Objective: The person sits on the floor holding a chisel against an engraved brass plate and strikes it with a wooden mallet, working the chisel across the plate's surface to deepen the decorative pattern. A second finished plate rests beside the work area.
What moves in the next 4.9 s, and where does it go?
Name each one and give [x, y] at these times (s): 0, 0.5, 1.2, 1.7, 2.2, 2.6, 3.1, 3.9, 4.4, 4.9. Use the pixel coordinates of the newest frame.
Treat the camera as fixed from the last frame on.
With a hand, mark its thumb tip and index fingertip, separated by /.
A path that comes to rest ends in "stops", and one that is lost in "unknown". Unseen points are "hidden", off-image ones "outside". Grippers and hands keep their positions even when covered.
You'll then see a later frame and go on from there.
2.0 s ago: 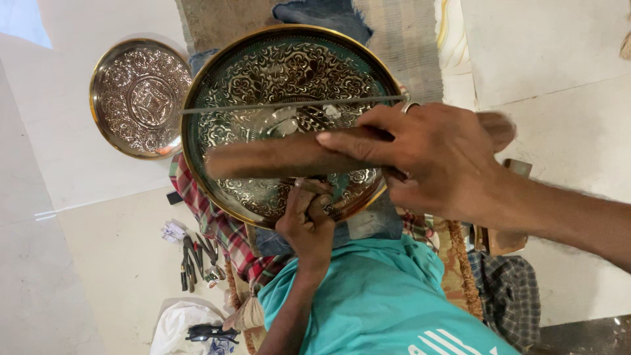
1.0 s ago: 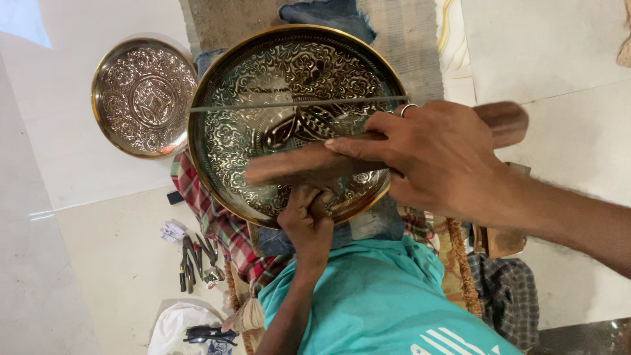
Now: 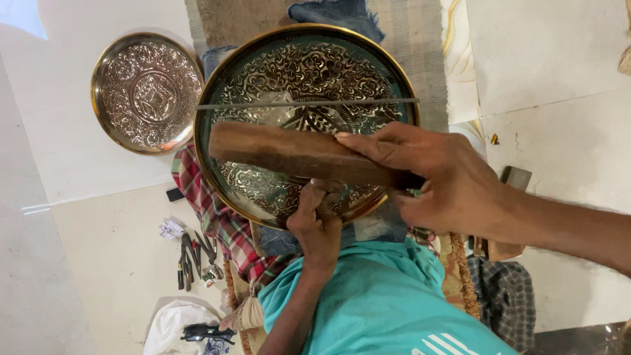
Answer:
wooden mallet stick: [345, 160] [403, 167] [391, 156] [400, 152] [421, 209] [428, 190] [452, 188] [443, 203] [415, 208] [409, 196]
small metal chisel: [324, 187] [325, 200] [323, 192] [313, 185] [348, 183] [353, 186] [362, 191] [357, 188] [352, 188] [347, 181]
left hand: [322, 203]/[329, 182] [317, 199]/[323, 183] [316, 200]/[325, 185] [312, 196]/[321, 186] [332, 195]/[357, 175] [331, 202]/[361, 178] [340, 208]/[362, 181] [339, 208]/[359, 182] [331, 200]/[355, 182] [327, 199]/[349, 175]
right hand: [397, 193]/[343, 136] [415, 195]/[349, 158] [410, 183]/[344, 148] [422, 176]/[384, 130] [409, 239]/[427, 206] [426, 225]/[447, 185] [437, 223]/[451, 183] [435, 231]/[451, 193] [426, 243]/[432, 204] [421, 230]/[426, 189]

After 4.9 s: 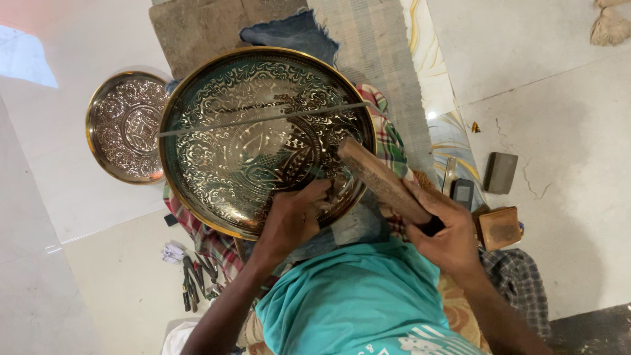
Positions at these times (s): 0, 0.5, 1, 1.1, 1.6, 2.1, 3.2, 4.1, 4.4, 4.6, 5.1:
wooden mallet stick: [396, 193] [437, 162] [412, 195] [415, 182] [409, 195] [409, 195] [406, 188] [433, 152] [411, 166] [417, 166] [403, 184]
left hand: [313, 206]/[330, 180] [308, 201]/[328, 182] [312, 208]/[330, 185] [310, 205]/[329, 180] [314, 206]/[334, 179] [312, 195]/[327, 179] [312, 200]/[328, 184] [308, 198]/[324, 176] [307, 201]/[327, 175] [307, 194]/[325, 175] [307, 195]/[325, 176]
right hand: [413, 226]/[412, 185] [424, 196]/[430, 152] [427, 219]/[407, 178] [424, 218]/[431, 180] [431, 226]/[422, 180] [424, 229]/[422, 178] [424, 217]/[403, 175] [420, 190]/[434, 137] [424, 201]/[416, 146] [425, 200]/[423, 150] [429, 212]/[410, 169]

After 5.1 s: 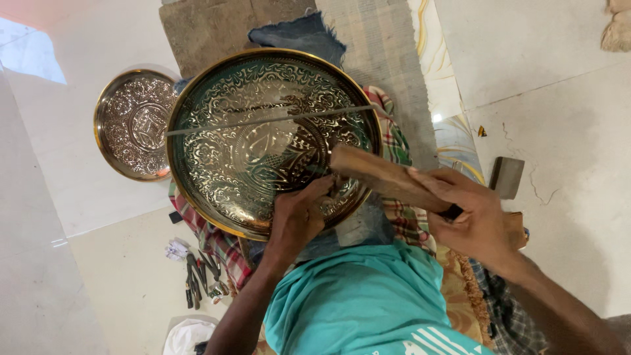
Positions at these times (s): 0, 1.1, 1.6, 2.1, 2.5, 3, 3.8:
wooden mallet stick: [408, 186] [409, 194] [422, 189] [393, 173] [397, 175] [376, 175] [383, 155]
small metal chisel: [333, 183] [330, 182] [322, 188] [326, 181] [322, 187] [321, 182] [320, 181]
right hand: [433, 216]/[416, 172] [427, 228]/[420, 175] [432, 215]/[401, 173] [421, 202]/[396, 154] [418, 203]/[379, 158] [395, 210]/[385, 159] [402, 184]/[387, 135]

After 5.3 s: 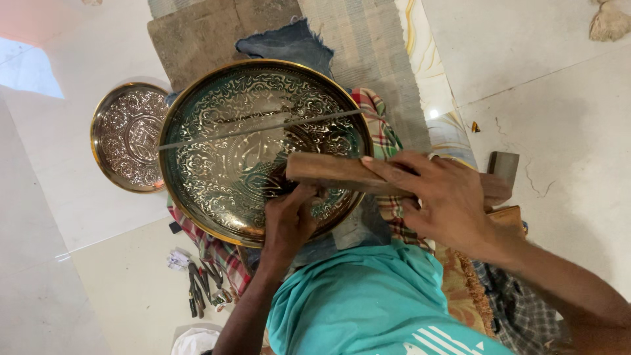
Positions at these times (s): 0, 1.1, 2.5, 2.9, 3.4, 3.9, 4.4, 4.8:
wooden mallet stick: [396, 178] [396, 164] [373, 171] [380, 170] [374, 169] [371, 164] [385, 173] [454, 190]
small metal chisel: [315, 191] [306, 192] [304, 192] [304, 193] [307, 189] [311, 182] [311, 181] [336, 175]
left hand: [307, 196]/[320, 184] [300, 193]/[308, 191] [293, 193]/[306, 184] [295, 196]/[304, 187] [295, 197]/[307, 187] [302, 192]/[310, 179] [302, 183]/[312, 179] [334, 187]/[345, 162]
right hand: [409, 204]/[369, 159] [413, 188]/[363, 152] [388, 201]/[352, 157] [398, 190]/[351, 157] [391, 198]/[357, 149] [402, 191]/[368, 143] [424, 206]/[396, 160] [409, 234]/[415, 222]

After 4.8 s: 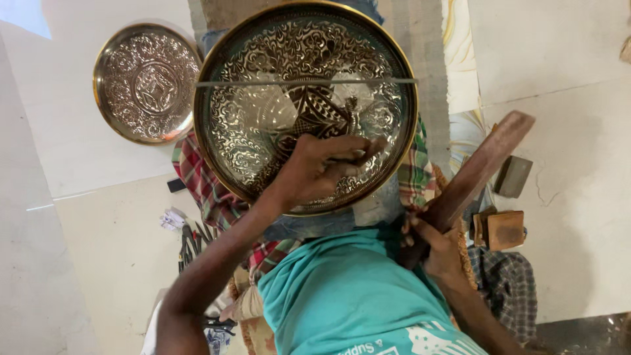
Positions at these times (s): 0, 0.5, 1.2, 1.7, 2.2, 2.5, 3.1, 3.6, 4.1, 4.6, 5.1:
wooden mallet stick: [465, 187] [444, 195] [436, 188] [456, 198] [455, 202] [440, 192] [434, 194] [445, 195] [467, 221] [449, 201] [433, 197]
small metal chisel: [357, 154] [375, 173] [383, 183] [381, 181] [383, 181] [383, 182] [384, 183] stops
left hand: [352, 166]/[369, 141] [352, 166]/[387, 164] [359, 181]/[385, 183] [359, 177]/[382, 178] [363, 175]/[387, 177] [362, 173]/[387, 180] [366, 172]/[386, 179] [358, 175]/[383, 182] [363, 175]/[392, 180] [365, 176]/[387, 180] [360, 172]/[379, 177]
right hand: [414, 225]/[421, 214] [421, 212]/[427, 203] [424, 197]/[433, 191] [432, 191]/[440, 193] [418, 184]/[435, 181] [417, 181]/[433, 181] [420, 179]/[430, 170] [424, 180]/[438, 180] [419, 186]/[427, 173] [410, 180]/[410, 180] [408, 190]/[425, 168]

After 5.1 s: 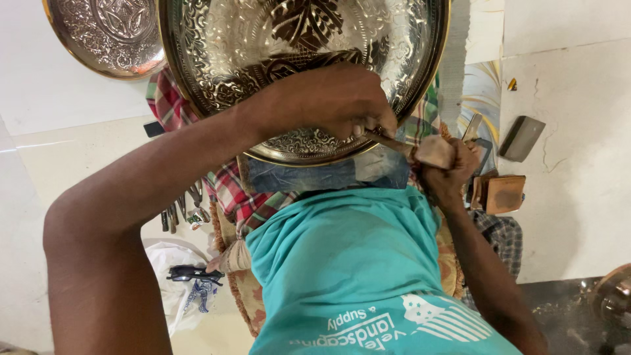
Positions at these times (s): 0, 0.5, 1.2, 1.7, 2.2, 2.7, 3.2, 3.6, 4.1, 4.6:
wooden mallet stick: [436, 156] [440, 158] [453, 97] [368, 77] [316, 64] [319, 52] [348, 90] [347, 84] [318, 62] [343, 81]
small metal chisel: [387, 142] [397, 131] [331, 100] [333, 106] [329, 108] [326, 103] [315, 120] [316, 116] [326, 109] [324, 115]
left hand: [360, 124]/[381, 130] [364, 123]/[395, 124] [318, 105]/[331, 93] [315, 108]/[328, 97] [318, 114]/[328, 105] [311, 107]/[323, 102] [312, 112]/[315, 114] [310, 113]/[319, 103] [314, 114]/[320, 99] [312, 120]/[319, 106]
right hand: [410, 147]/[431, 123] [426, 149]/[444, 134] [408, 156]/[416, 149] [451, 138]/[465, 97] [423, 126]/[426, 86] [418, 116]/[408, 67] [419, 129]/[423, 83] [421, 126]/[418, 79] [419, 126]/[421, 79] [420, 127]/[413, 80]

